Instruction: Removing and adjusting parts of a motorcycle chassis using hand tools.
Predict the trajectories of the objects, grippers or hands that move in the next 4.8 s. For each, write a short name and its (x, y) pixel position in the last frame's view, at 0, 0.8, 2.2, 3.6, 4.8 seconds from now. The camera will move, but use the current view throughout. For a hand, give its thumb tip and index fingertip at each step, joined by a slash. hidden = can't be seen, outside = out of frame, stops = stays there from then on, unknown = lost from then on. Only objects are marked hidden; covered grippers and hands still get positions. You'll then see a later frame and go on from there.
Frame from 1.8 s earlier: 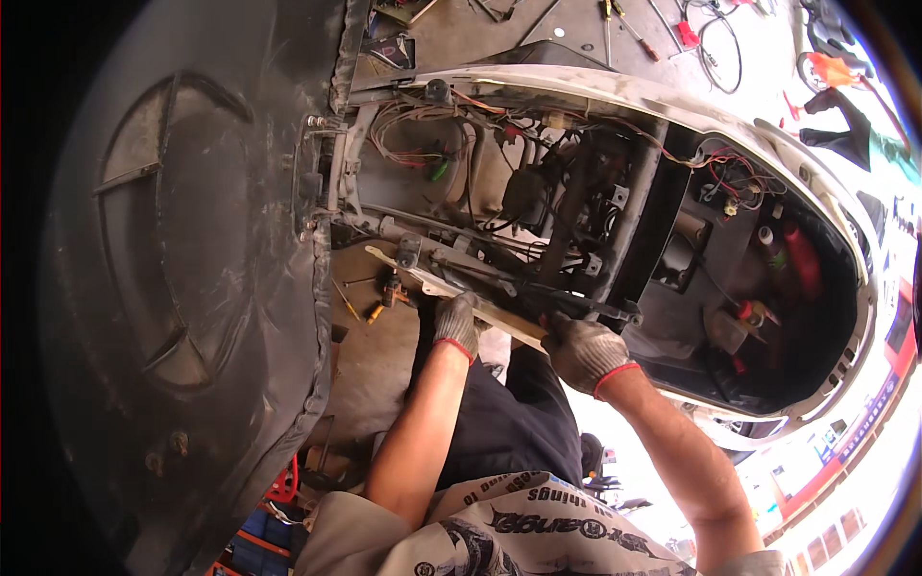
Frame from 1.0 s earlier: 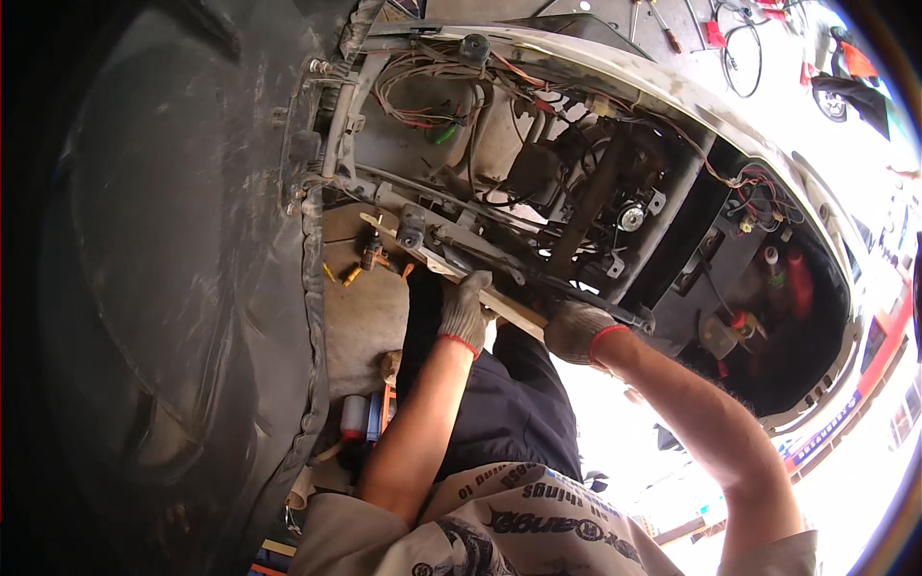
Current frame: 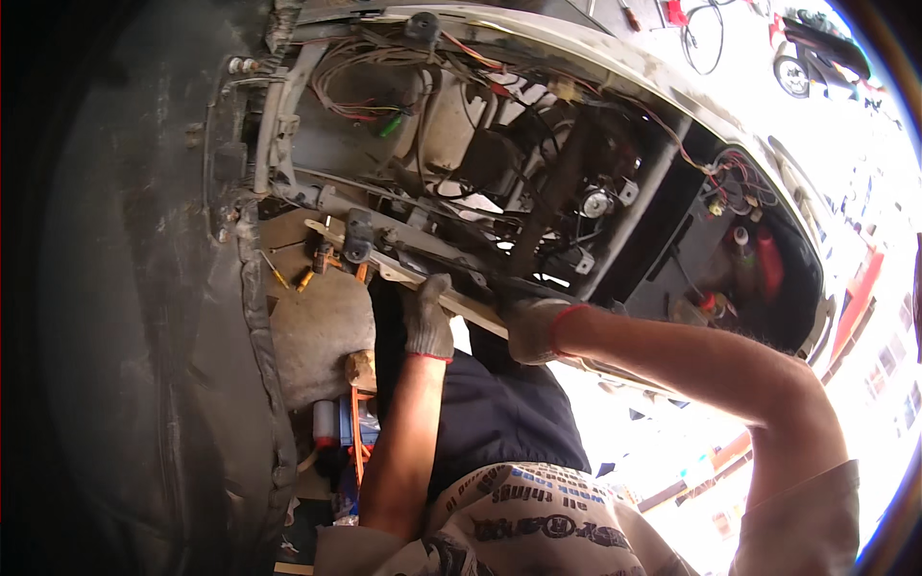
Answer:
right hand: (523, 328)/(488, 287) (524, 325)/(493, 287) (525, 341)/(501, 300) (533, 343)/(505, 294) (541, 338)/(523, 308)

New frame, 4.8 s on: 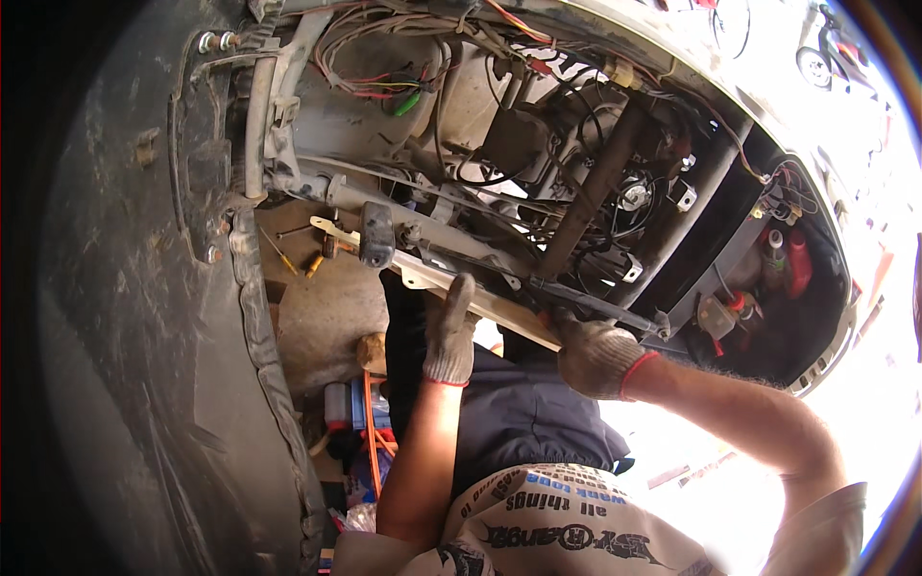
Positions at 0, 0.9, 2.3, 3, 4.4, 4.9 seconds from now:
white scooter side panel: (504, 311) (488, 310) (520, 326) stops
left hand: (464, 285)/(456, 268) (490, 298)/(490, 293) (516, 262)/(500, 253) (501, 246)/(493, 234) (470, 276)/(475, 269) (453, 278)/(459, 276)
right hand: (575, 345)/(556, 310) (571, 347)/(541, 306) (594, 330)/(573, 278) (614, 286)/(585, 253) (589, 350)/(583, 306) (585, 361)/(579, 317)

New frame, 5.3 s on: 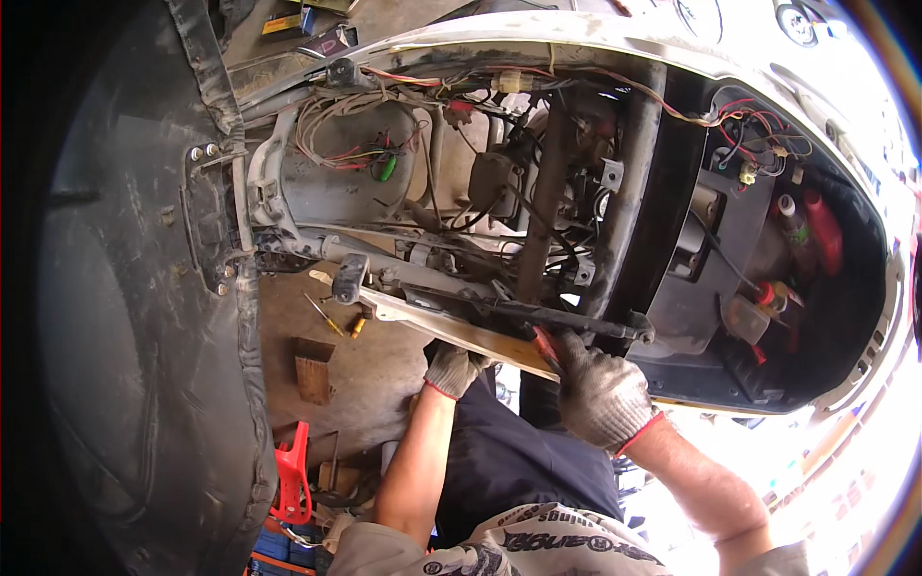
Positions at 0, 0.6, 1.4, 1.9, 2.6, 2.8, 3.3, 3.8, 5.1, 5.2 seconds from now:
orange-handled pliers: (543, 343) (544, 339) (537, 321) (547, 457) (466, 411) (456, 378) (467, 343) (467, 342) (454, 363) (455, 364)
white scooter side panel: (487, 341) (487, 341) (487, 341) (487, 341) (583, 324) (580, 292) (546, 287) (549, 293) (547, 262) (554, 262)
left hand: (459, 320)/(469, 316) (466, 320)/(473, 315) (443, 330)/(445, 336) (319, 440)/(319, 437) (400, 388)/(414, 363) (461, 324)/(498, 291) (474, 335)/(479, 303) (479, 341)/(475, 314) (421, 297)/(444, 300) (431, 300)/(442, 296)
right hand: (573, 375)/(563, 338) (571, 380)/(561, 328) (572, 361)/(563, 325) (534, 493)/(543, 469) (451, 433)/(450, 422) (438, 405)/(435, 394) (451, 377)/(455, 352) (453, 375)/(453, 354) (443, 385)/(444, 366) (438, 389)/(438, 367)

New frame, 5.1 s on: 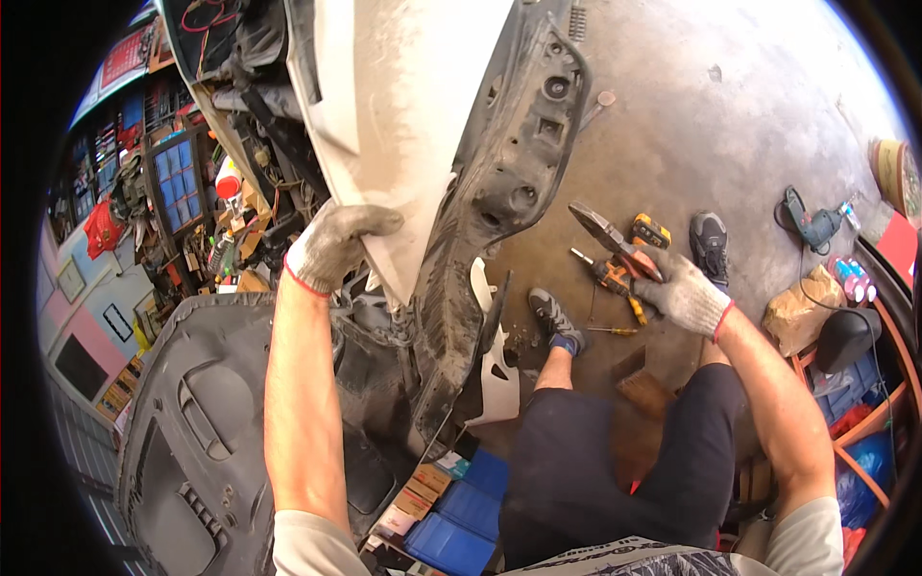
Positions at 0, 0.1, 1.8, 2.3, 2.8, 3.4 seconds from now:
orange-handled pliers: (617, 245) (613, 245) (681, 279) (667, 271) stops
large yellow-handled screwdriver: (635, 305) (635, 305) (635, 305) (640, 303) (641, 368) (558, 242)
white scooter side panel: (401, 94) (403, 84) (351, 123) (283, 133) (366, 84) (472, 89)
left hand: (377, 244)/(396, 224) (380, 237)/(394, 223) (349, 232)/(354, 224) (317, 241)/(304, 217) (379, 232)/(384, 217) (408, 212)/(421, 182)
right hand: (636, 284)/(627, 261) (628, 295)/(617, 269) (672, 290)/(678, 291) (649, 317)/(656, 312) (630, 352)/(637, 353) (677, 267)/(637, 205)

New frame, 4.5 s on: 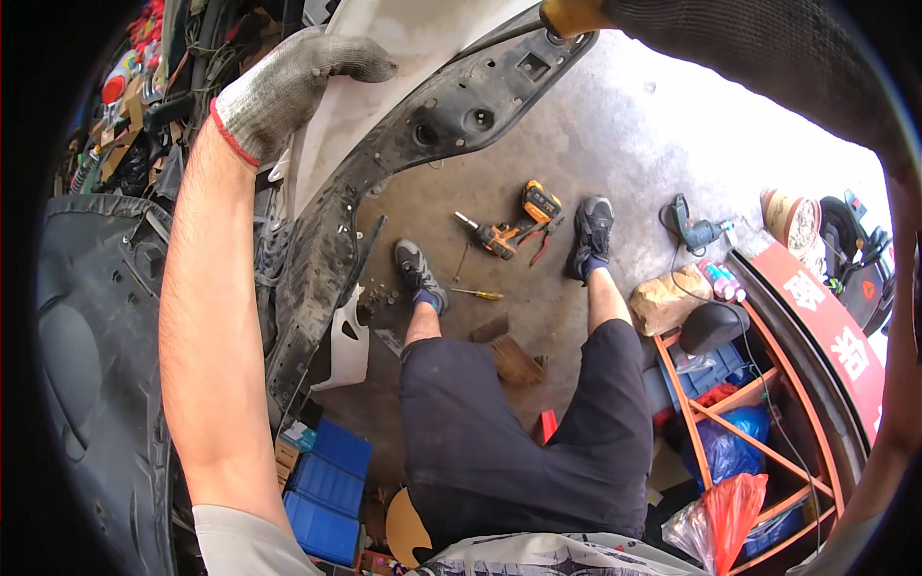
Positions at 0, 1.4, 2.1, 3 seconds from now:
large yellow-handled screwdriver: (547, 20) (575, 44) (581, 58) (582, 25)
white scooter side panel: (411, 36) (407, 56) (436, 26) (410, 67)
left hand: (353, 77)/(380, 77) (376, 88)/(395, 81) (373, 72)/(392, 76) (343, 117)/(366, 107)

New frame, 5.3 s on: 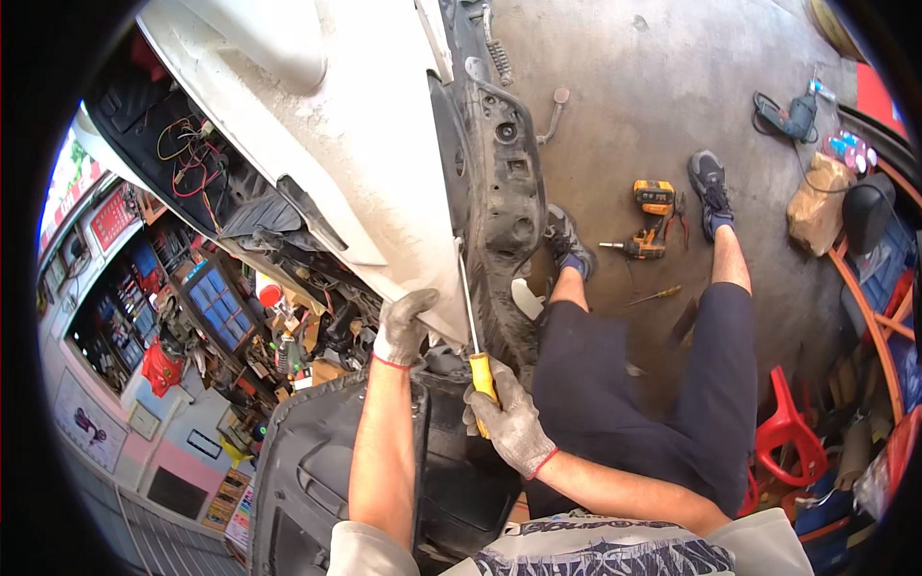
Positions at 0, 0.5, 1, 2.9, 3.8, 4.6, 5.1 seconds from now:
large yellow-handled screwdriver: (477, 353) (462, 343) (468, 347) (512, 343) hidden hidden hidden
white scooter side panel: (360, 158) (356, 155) (350, 160) (498, 125) (497, 241) stops
left hand: (429, 297)/(437, 286) (423, 300)/(432, 292) (427, 308)/(435, 290) (456, 291)/(464, 271) (488, 310)/(478, 272) (494, 302)/(490, 267) (483, 306)/(495, 280)
right hand: (477, 395)/(483, 362) (454, 377)/(462, 350) (458, 395)/(456, 368) (504, 363)/(499, 368) (556, 265)/(567, 255) (558, 253)/(561, 253) (557, 252)/(563, 244)

